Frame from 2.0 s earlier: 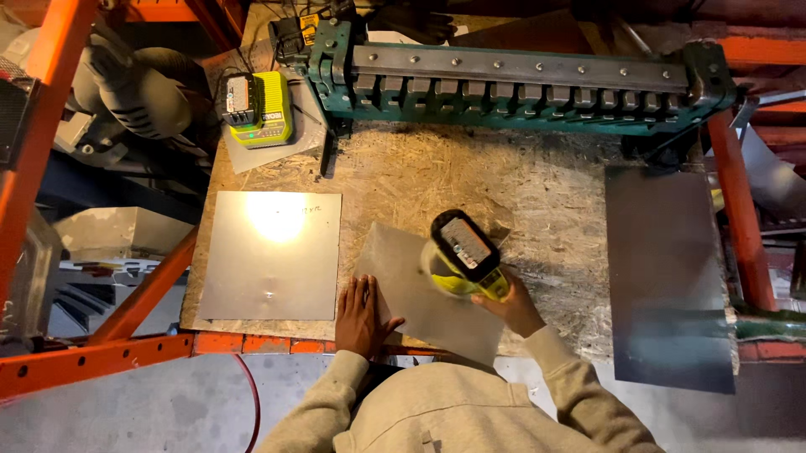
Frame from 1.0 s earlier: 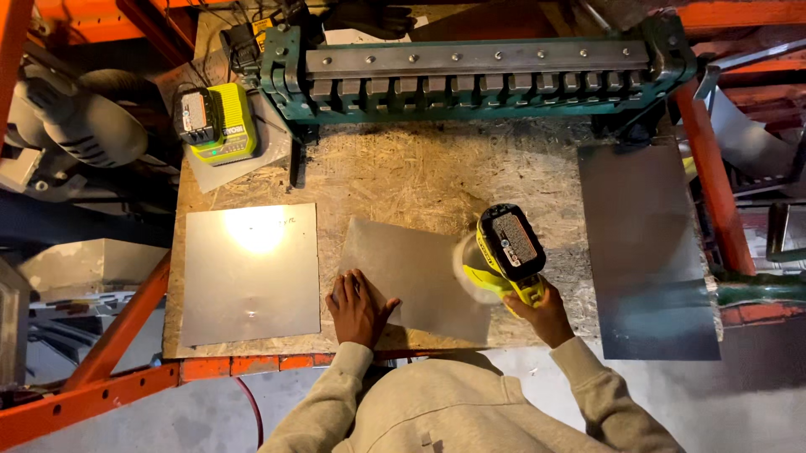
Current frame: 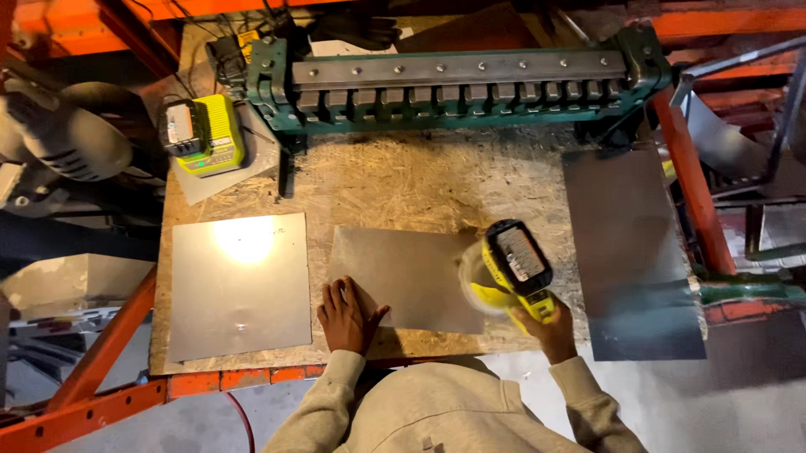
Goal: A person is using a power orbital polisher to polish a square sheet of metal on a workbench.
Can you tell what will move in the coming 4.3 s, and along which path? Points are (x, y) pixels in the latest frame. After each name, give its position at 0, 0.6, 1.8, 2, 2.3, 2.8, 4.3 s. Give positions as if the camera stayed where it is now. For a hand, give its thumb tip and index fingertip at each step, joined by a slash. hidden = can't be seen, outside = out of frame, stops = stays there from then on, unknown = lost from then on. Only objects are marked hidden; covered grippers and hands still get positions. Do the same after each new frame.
yellow-green cordless orbital polisher: (510, 269) (568, 292) (610, 320) (617, 325) (629, 328) (622, 315) (512, 230)
plain gray rectangular metal sheet: (405, 279) (407, 279) (438, 177) (455, 188) (451, 234) (426, 260) (435, 254)
left hand: (388, 308)/(344, 277) (372, 301)/(321, 263) (363, 207)/(361, 191) (384, 210)/(386, 197) (379, 233)/(378, 223) (360, 276)/(348, 257) (390, 291)/(379, 246)
right hand: (511, 310)/(524, 298) (590, 333)/(589, 339) (634, 353)/(612, 360) (645, 360)/(625, 358) (651, 360)/(632, 361) (644, 348)/(631, 350) (530, 251)/(522, 264)

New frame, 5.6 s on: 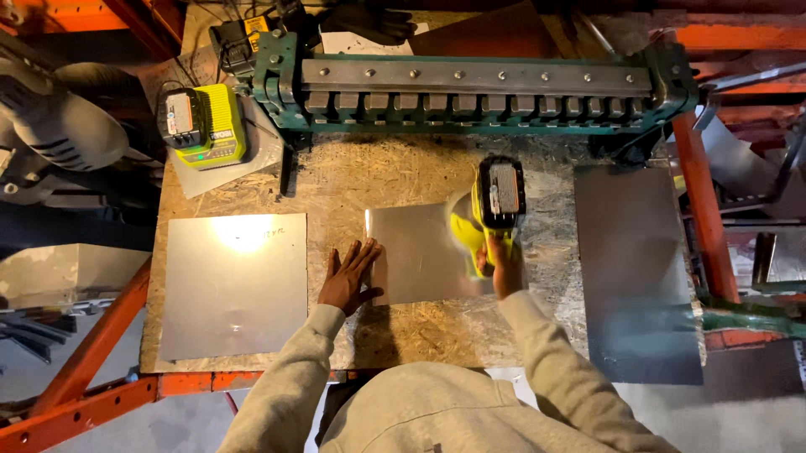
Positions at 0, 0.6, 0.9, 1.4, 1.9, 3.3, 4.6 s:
yellow-green cordless orbital polisher: (491, 211) (471, 280) (479, 242) (442, 223) (425, 264) (369, 226) (415, 188)
plain gray rectangular metal sheet: (435, 252) (439, 249) (433, 244) (440, 241) (439, 239) (419, 227) (431, 235)
left hand: (384, 294)/(380, 247) (376, 287)/(373, 242) (374, 290)/(374, 242) (372, 289)/(373, 242) (374, 287)/(364, 233) (330, 306)/(329, 282) (354, 225)/(373, 198)
right hand: (489, 233)/(484, 250) (481, 315)/(482, 335) (494, 269)/(483, 280) (450, 246)/(445, 267) (439, 292)/(436, 310) (383, 252)/(387, 261) (419, 211)/(418, 238)

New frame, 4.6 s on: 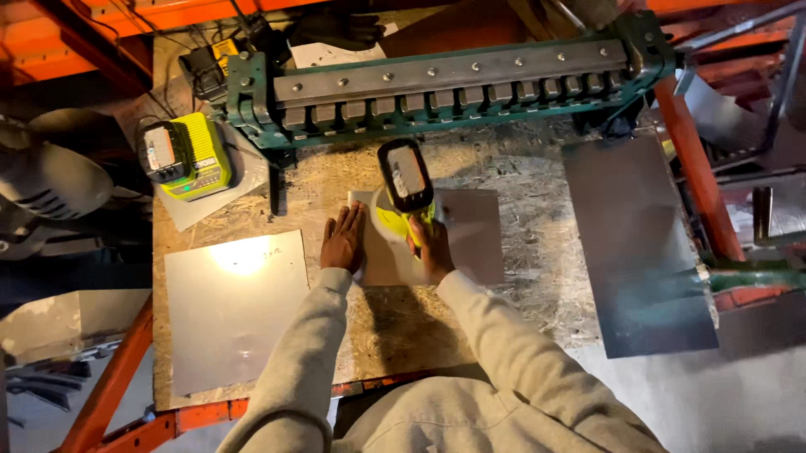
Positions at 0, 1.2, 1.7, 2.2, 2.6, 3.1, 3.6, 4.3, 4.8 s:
yellow-green cordless orbital polisher: (404, 193) (444, 248) (487, 238) (509, 256) (509, 314) (510, 259) (469, 218) (456, 290) (438, 216)
plain gray rectangular metal sheet: (427, 237) (425, 257) (426, 271) (424, 272) (427, 272) (429, 271) (426, 273) (424, 271) (419, 275)
left hand: (349, 236)/(365, 206) (393, 265)/(362, 225) (397, 272)/(366, 230) (399, 271)/(361, 234) (398, 266)/(361, 234) (396, 281)/(367, 242) (393, 286)/(370, 241) (392, 288)/(367, 243) (381, 298)/(367, 247)
right hand: (411, 216)/(414, 242) (456, 278)/(458, 283) (500, 262)/(494, 273) (516, 281)/(507, 305) (515, 353)/(504, 373) (512, 287)/(504, 297) (471, 237)/(465, 260) (470, 326)/(466, 350) (440, 236)/(434, 257)

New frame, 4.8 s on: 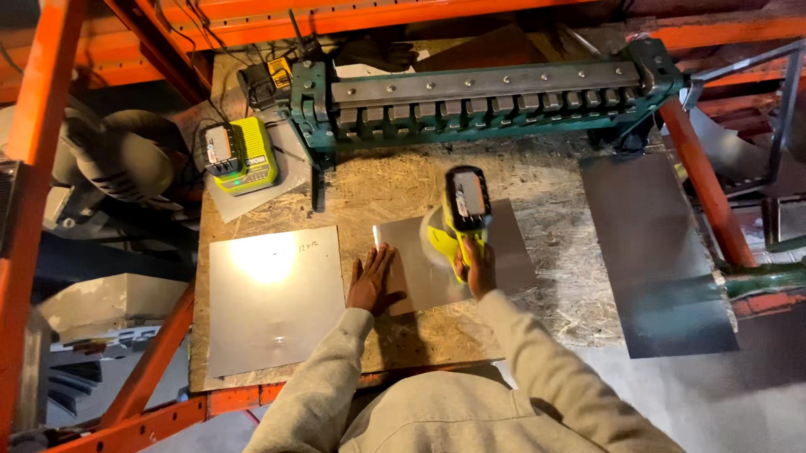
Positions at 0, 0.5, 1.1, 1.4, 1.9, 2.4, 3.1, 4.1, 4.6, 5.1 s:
yellow-green cordless orbital polisher: (462, 218) (438, 259) (404, 240) (414, 200) (414, 195) (394, 271) (428, 230) (437, 295) (460, 251) (494, 295)
plain gray rectangular metal sheet: (453, 258) (440, 258) (425, 239) (425, 239) (425, 239) (425, 239) (429, 252) (437, 278) (438, 282) (434, 271)
left hand: (405, 298)/(393, 248) (398, 301)/(374, 255) (365, 318)/(366, 302) (379, 313)/(386, 287) (377, 287)/(386, 270) (332, 287)/(341, 284) (357, 277)/(363, 262) (383, 284)/(372, 258) (398, 329)/(382, 266) (406, 331)/(392, 273)
right hand: (464, 236)/(458, 257) (448, 285)/(444, 299) (426, 259)/(430, 267) (429, 217)/(429, 234) (422, 213)/(423, 227) (411, 301)/(416, 311) (444, 251)/(442, 268) (447, 331)/(451, 346) (475, 276)/(473, 286) (498, 330)/(488, 340)

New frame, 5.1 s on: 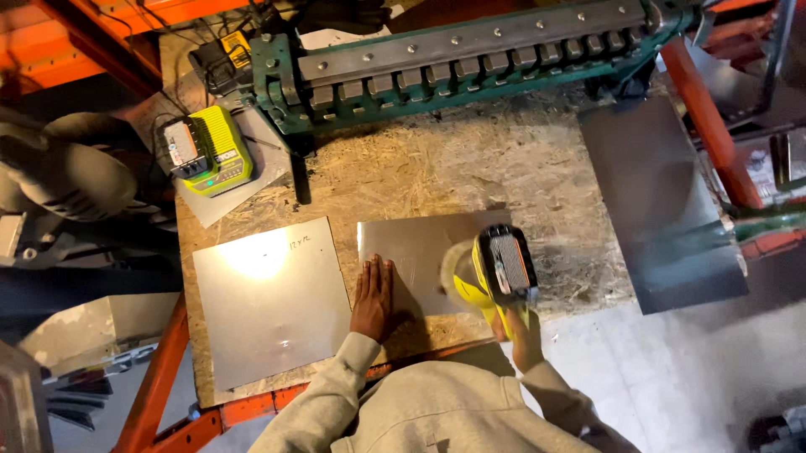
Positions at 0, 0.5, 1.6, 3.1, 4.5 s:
yellow-green cordless orbital polisher: (496, 272) (520, 224) (526, 230) (438, 189) (385, 231)
plain gray rectangular metal sheet: (435, 264) (439, 257) (439, 238) (426, 226) (413, 228)
left hand: (410, 317)/(389, 261) (420, 310)/(390, 258) (420, 296)/(394, 250) (377, 279)/(379, 248) (363, 304)/(370, 289)
right hand: (503, 307)/(494, 318) (530, 246)/(521, 260) (534, 253)/(518, 274) (449, 209)/(442, 230) (399, 251)/(402, 271)

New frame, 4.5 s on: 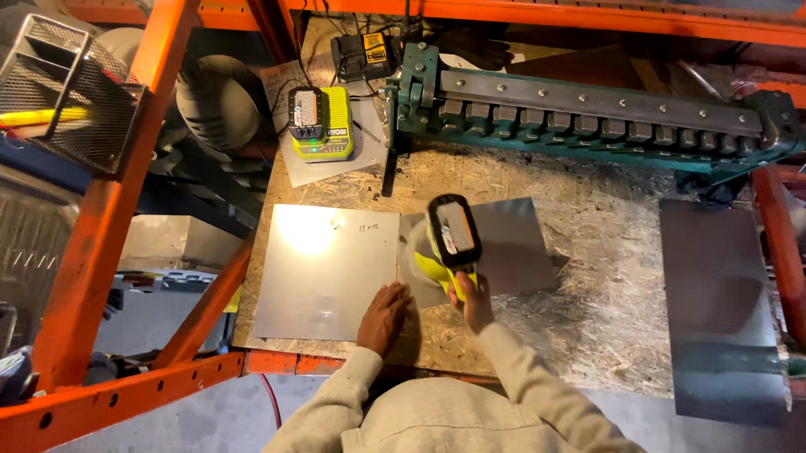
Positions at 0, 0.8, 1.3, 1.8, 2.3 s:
yellow-green cordless orbital polisher: (450, 245) (469, 248) (483, 228) (526, 273) (482, 260)
plain gray rectangular metal sheet: (477, 252) (462, 258) (457, 247) (473, 253) (478, 253)
shiny square metal sheet with handwriting: (330, 272) (318, 274) (314, 273) stops
left hand: (402, 306)/(412, 295) (371, 284)/(385, 262) (393, 287)/(386, 257) (410, 296)/(401, 260) (398, 283)/(406, 252)
right hand: (458, 267)/(452, 288) (480, 273)/(472, 291) (489, 254)/(478, 274) (524, 300)/(512, 316) (484, 289)/(475, 303)

